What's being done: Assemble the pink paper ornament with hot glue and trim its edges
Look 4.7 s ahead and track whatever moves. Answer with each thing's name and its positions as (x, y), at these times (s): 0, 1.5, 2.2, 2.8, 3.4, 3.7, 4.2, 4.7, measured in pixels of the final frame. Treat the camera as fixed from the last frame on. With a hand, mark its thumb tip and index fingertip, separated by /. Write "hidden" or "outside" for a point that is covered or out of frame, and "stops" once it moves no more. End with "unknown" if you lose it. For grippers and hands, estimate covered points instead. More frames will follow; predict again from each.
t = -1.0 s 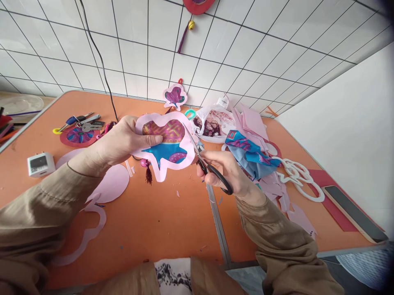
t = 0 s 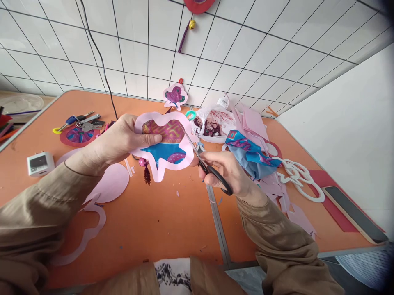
left hand: (168, 140)/(161, 141) (170, 139)/(158, 141) (168, 140)/(161, 142) (163, 140)/(164, 140) (168, 140)/(166, 136) (170, 138)/(168, 133) (168, 138)/(166, 133) (168, 136)/(165, 136)

